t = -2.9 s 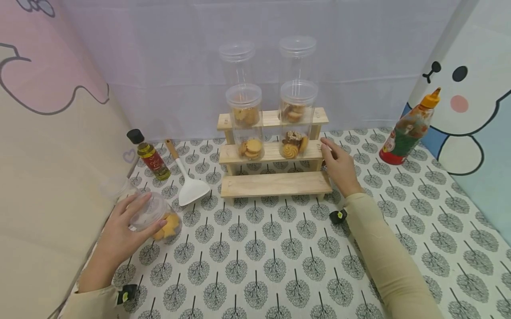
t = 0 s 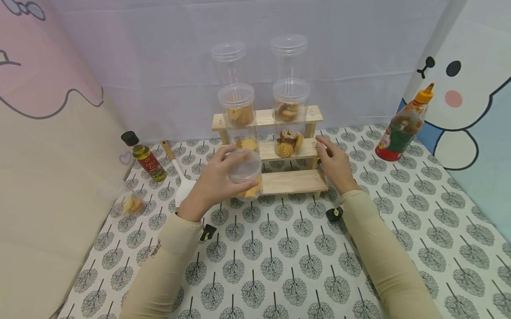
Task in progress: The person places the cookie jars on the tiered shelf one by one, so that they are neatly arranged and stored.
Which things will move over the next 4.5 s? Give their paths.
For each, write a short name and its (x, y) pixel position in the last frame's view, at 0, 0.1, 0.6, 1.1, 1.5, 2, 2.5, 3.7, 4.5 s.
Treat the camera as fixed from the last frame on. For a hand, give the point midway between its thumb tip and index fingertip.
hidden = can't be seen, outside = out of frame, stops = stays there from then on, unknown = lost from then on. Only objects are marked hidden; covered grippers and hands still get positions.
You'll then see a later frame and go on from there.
left hand: (252, 168) (253, 168) (253, 165) (254, 164) (254, 164) (254, 163) (239, 167) (108, 180) (116, 183)

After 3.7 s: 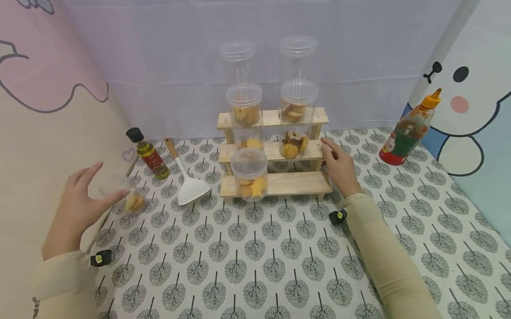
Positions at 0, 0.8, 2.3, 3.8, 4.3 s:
small clear jar of pastries: (125, 195) (125, 195) (125, 194) (143, 193) hidden
left hand: (112, 177) (119, 180) (124, 183) (144, 183) unknown

